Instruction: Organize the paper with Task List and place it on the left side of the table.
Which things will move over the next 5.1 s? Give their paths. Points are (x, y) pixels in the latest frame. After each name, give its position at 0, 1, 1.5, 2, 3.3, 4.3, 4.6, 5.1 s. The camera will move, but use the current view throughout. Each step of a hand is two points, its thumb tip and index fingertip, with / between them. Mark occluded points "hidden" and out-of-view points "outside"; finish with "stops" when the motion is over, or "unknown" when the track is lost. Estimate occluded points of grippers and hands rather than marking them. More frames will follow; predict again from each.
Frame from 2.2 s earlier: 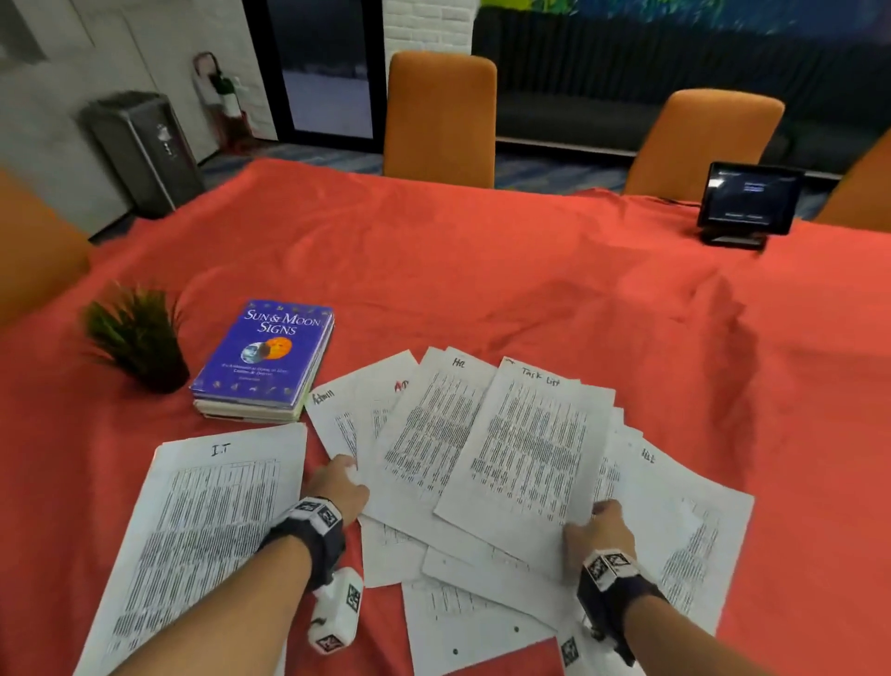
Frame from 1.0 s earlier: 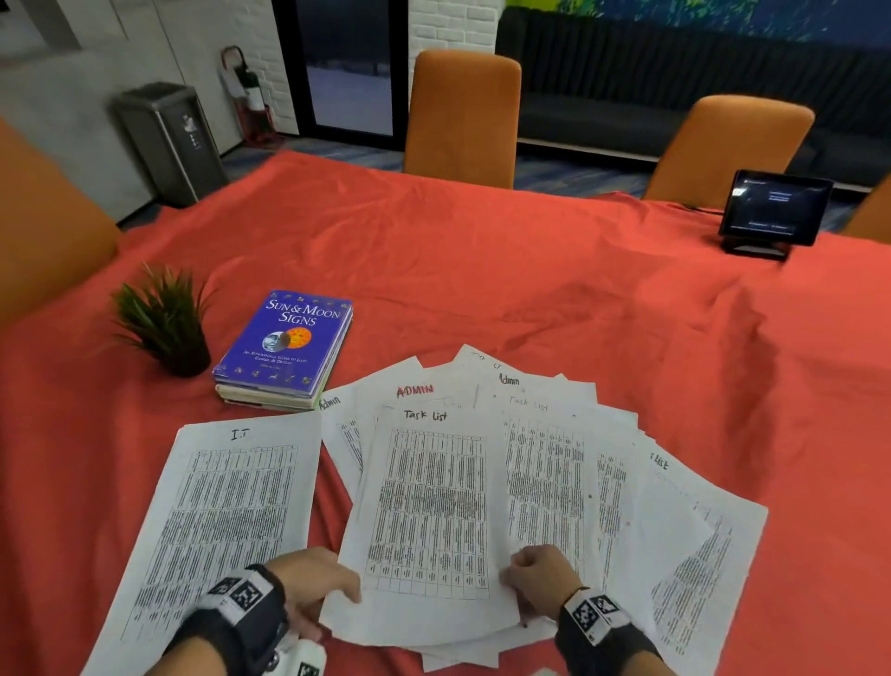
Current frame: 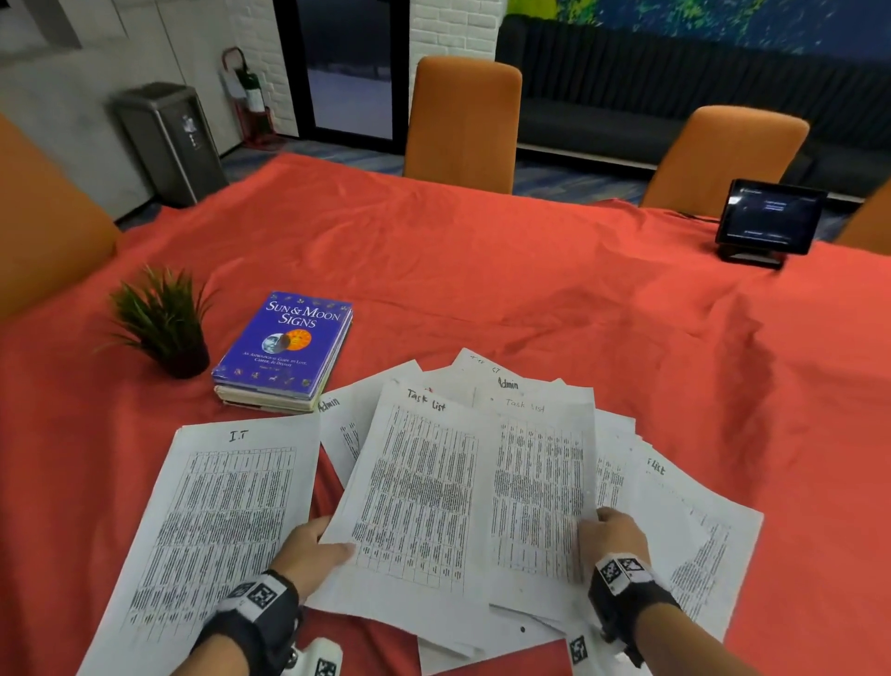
Task List paper sheets: (415, 509) (448, 518) (443, 429) (449, 464) (453, 453) (460, 445) (465, 429) (435, 439)
left hand: (352, 550)/(357, 532) (392, 559)/(385, 527) (383, 410)/(381, 392) (373, 425)/(378, 409) (376, 417)/(382, 390) (349, 332)/(389, 346) (394, 379)/(400, 350) (359, 442)/(361, 413)
right hand: (593, 521)/(582, 530) (500, 534)/(492, 514) (495, 459)/(493, 442) (519, 434)/(509, 454) (535, 419)/(525, 408) (522, 423)/(515, 413) (536, 393)/(530, 391) (481, 439)/(474, 431)

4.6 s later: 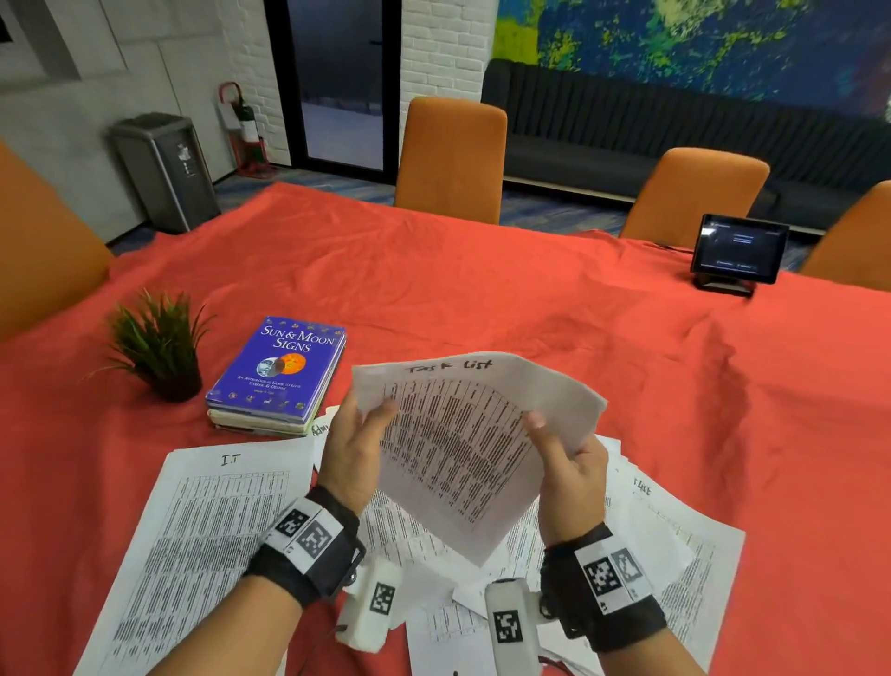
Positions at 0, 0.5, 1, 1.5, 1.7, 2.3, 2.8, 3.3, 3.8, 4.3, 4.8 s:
Task List paper sheets: (459, 449) (429, 460) (234, 576) (210, 564) (212, 568) (212, 563) (201, 559) stops
sheet with red ADMIN heading: (406, 490) (406, 490) (406, 490) (406, 490) (406, 490) (406, 490) (407, 494) (423, 527) (420, 533) (442, 528) (430, 569)
Task List sheet with faint heading: (568, 520) (568, 520) (568, 520) (568, 520) (568, 520) (568, 520) (568, 520) (554, 533) (551, 532) (534, 544) hidden
left hand: (392, 401)/(398, 373) (357, 463)/(358, 435) (147, 580)/(163, 559) (128, 558)/(140, 551) (145, 556)/(124, 539) (148, 566)/(149, 532) (364, 572)/(356, 560) (366, 570)/(370, 567) (363, 570)/(366, 567) (383, 578)/(393, 567) (361, 616)/(355, 576)
right hand: (527, 413)/(521, 411) (475, 459)/(468, 451) (310, 591)/(308, 571) (273, 574)/(291, 547) (273, 586)/(306, 540) (275, 586)/(297, 549) (467, 547)/(496, 533) (519, 570)/(535, 575) (588, 592)/(616, 585) (558, 599)/(542, 585) (478, 611)/(460, 600)

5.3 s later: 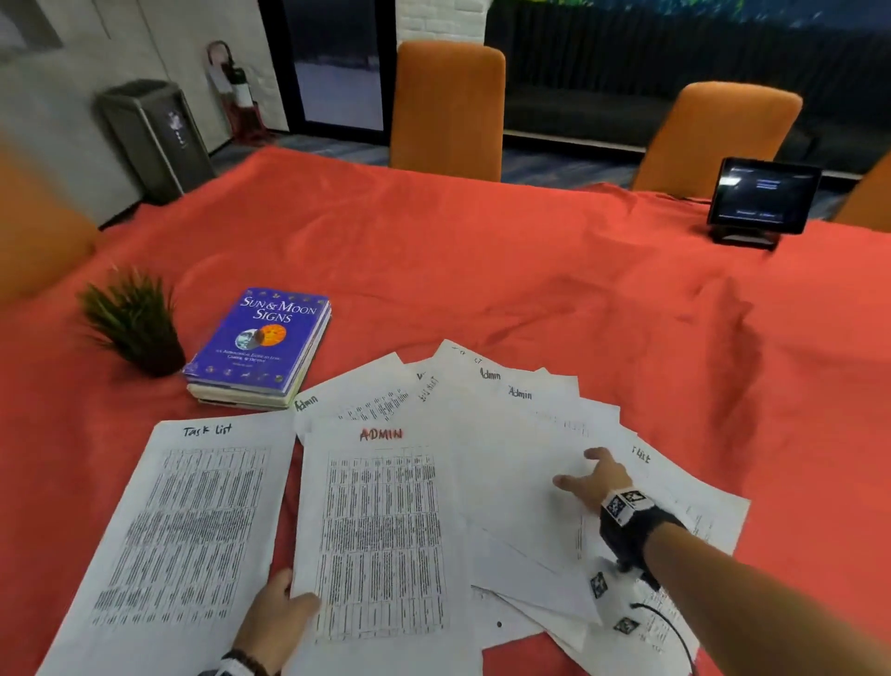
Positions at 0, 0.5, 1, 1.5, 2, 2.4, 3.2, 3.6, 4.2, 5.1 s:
Task List sheet with bold heading: (518, 467) (511, 462) (513, 457) (496, 430) (388, 527) (381, 532) (376, 491) (376, 483) (334, 464) (167, 548)
left hand: (316, 605)/(324, 587) (321, 596)/(323, 580) (320, 596)/(324, 583) (323, 586)/(328, 575) (326, 532)/(354, 546) (328, 557)/(332, 536) (310, 444)/(306, 420) (327, 454)/(320, 417) (289, 465)/(279, 427) (98, 546)/(123, 513)
right hand: (551, 478)/(585, 458) (544, 470)/(574, 435) (545, 470)/(568, 432) (534, 423)/(537, 411) (372, 613)/(373, 598) (437, 475)/(482, 430) (462, 436)/(473, 425) (456, 450)/(451, 431) (431, 444)/(433, 441) (245, 527)/(252, 521)

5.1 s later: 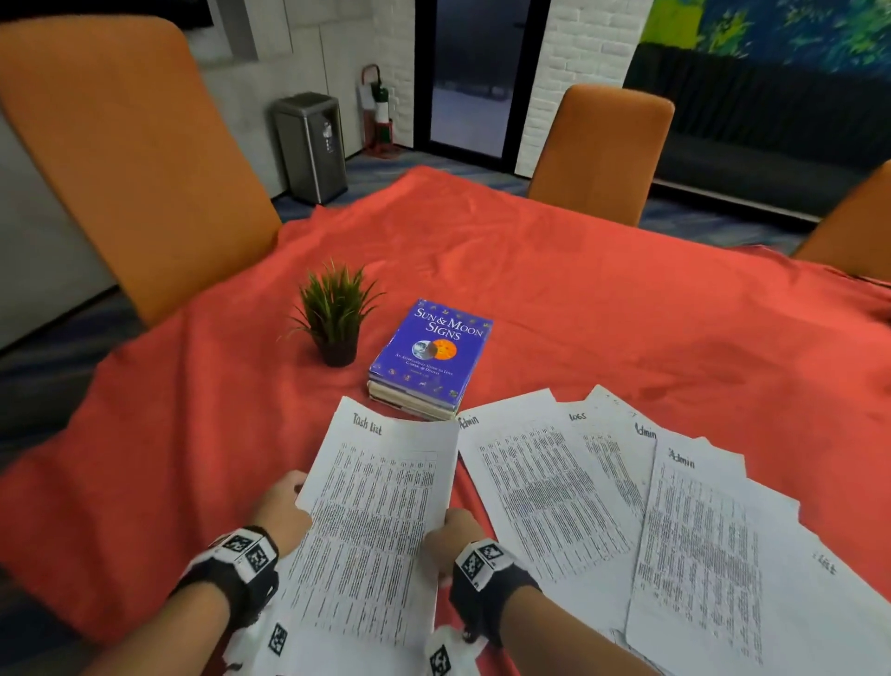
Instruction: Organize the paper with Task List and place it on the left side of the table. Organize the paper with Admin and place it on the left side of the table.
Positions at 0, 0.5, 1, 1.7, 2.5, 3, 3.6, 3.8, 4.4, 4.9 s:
Admin paper sheet: (540, 495) (540, 495) (540, 495) (551, 502) (543, 569) (536, 577) hidden hidden hidden hidden
Admin paper sheet: (703, 557) (703, 557) (703, 557) (693, 557) (695, 547) (638, 546) (530, 579) (521, 577) (499, 570) (496, 572)
IT Logs paper sheet: (606, 460) (606, 460) (606, 460) (606, 460) (606, 460) (606, 460) (606, 460) (602, 491) (633, 475) (642, 480)
left hand: (298, 515)/(314, 489) (300, 529)/(311, 517) (288, 537)/(300, 531) (514, 537)/(498, 532) (466, 576)/(468, 580) (466, 596)/(493, 591) (497, 606)/(502, 595) (486, 607)/(489, 595) (468, 604)/(461, 578) (469, 603)/(461, 573)
right hand: (426, 534)/(425, 527) (418, 536)/(437, 512) (404, 533)/(428, 506) (738, 623)/(816, 644) (778, 637)/(800, 637) (755, 636)/(735, 605) (646, 598)/(664, 573) (660, 576)/(708, 554) (723, 538)/(708, 541) (757, 541)/(737, 552)

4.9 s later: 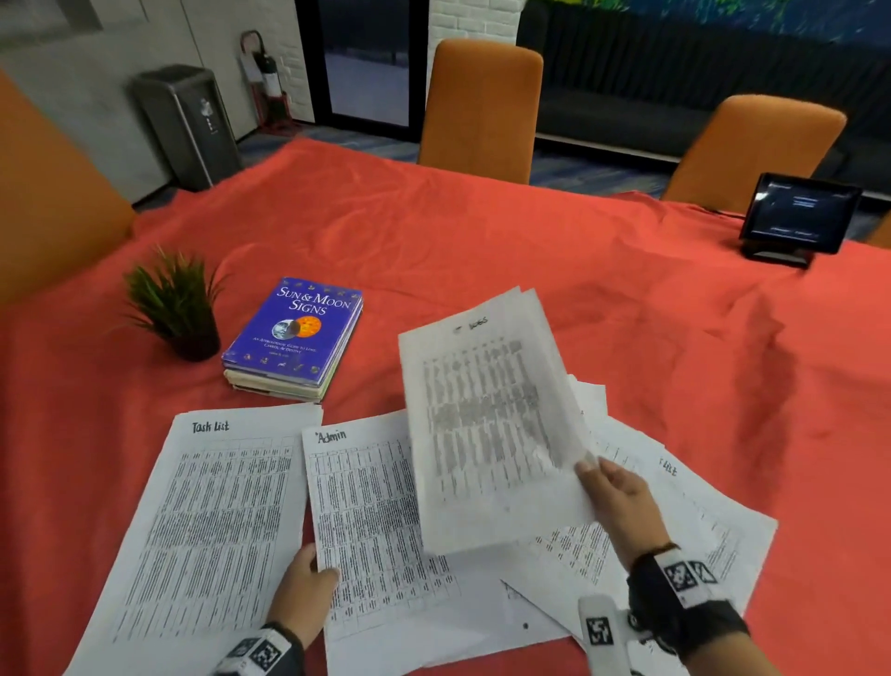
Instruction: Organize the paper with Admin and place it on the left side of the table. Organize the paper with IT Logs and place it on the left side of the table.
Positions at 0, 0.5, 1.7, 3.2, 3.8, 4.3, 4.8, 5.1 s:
IT Logs paper sheet: (487, 422) (407, 531) (373, 530) hidden hidden hidden hidden hidden
ADMIN sheet numbered 15: hidden hidden (568, 436) (433, 511) (417, 459) (211, 537) (200, 535) (200, 535)
Task List paper sheet: (585, 537) (585, 537) (585, 537) (585, 537) (585, 537) (585, 537) (585, 537) (559, 491)
left hand: (333, 571)/(331, 545) (340, 558)/(319, 526) (298, 566)/(306, 532) (340, 472)/(346, 470) (338, 486)/(330, 441) (128, 518)/(134, 510) (243, 478)/(252, 470) (451, 518)/(448, 505)
right hand: (579, 459)/(567, 473) (503, 559)/(492, 589) (616, 460)/(608, 465) (492, 481)/(485, 475) (468, 484)/(458, 467) (285, 522)/(288, 497) (423, 503)/(435, 487) (579, 548)/(633, 560)

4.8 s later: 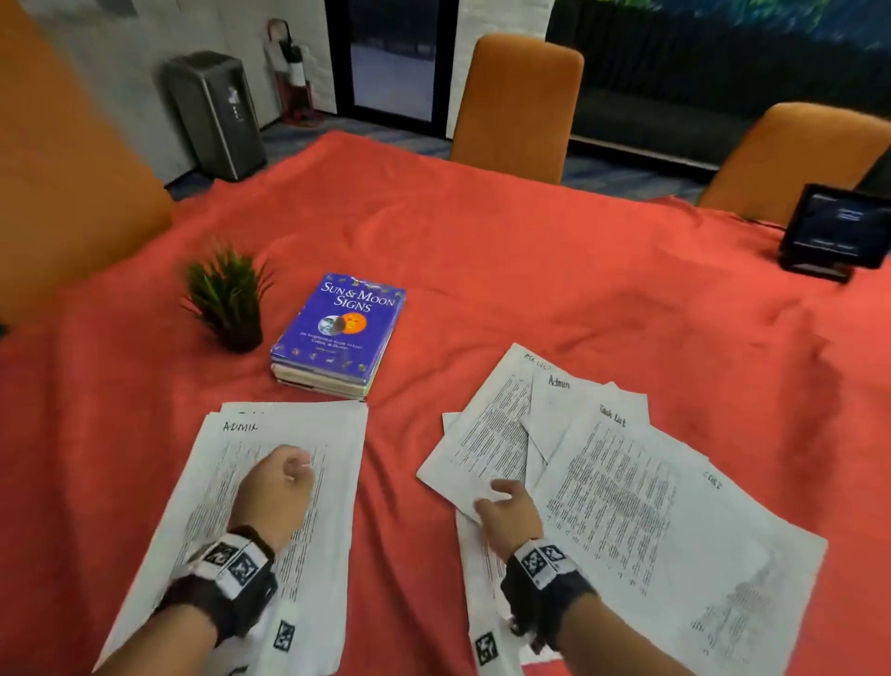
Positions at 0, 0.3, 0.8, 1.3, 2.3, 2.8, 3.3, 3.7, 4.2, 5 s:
Task List paper sheet: (610, 505) (612, 502) (572, 513) (519, 554) (516, 548) (516, 548) (514, 546) (501, 538) hidden hidden
IT Logs paper sheet: (710, 544) (710, 544) (710, 544) (666, 469) (654, 457) (656, 452) (658, 448) (683, 443) (510, 548) (491, 546)
Task List paper sheet: (752, 599) (752, 599) (752, 599) (752, 599) (752, 599) (752, 599) (752, 599) (752, 599) (752, 599) (686, 539)
left hand: (298, 474)/(307, 466) (502, 523)/(498, 510) (514, 534)/(506, 526) (474, 560)/(463, 554) (467, 557)/(470, 560) (466, 556)/(472, 557) (467, 553)/(464, 556) (455, 541)/(459, 544) (431, 489)/(436, 513) (426, 546)/(433, 542)
right hand: (473, 506)/(483, 490) (629, 559)/(681, 573) (618, 586)/(601, 582) (713, 525)/(744, 530) (682, 520)/(695, 521) unknown

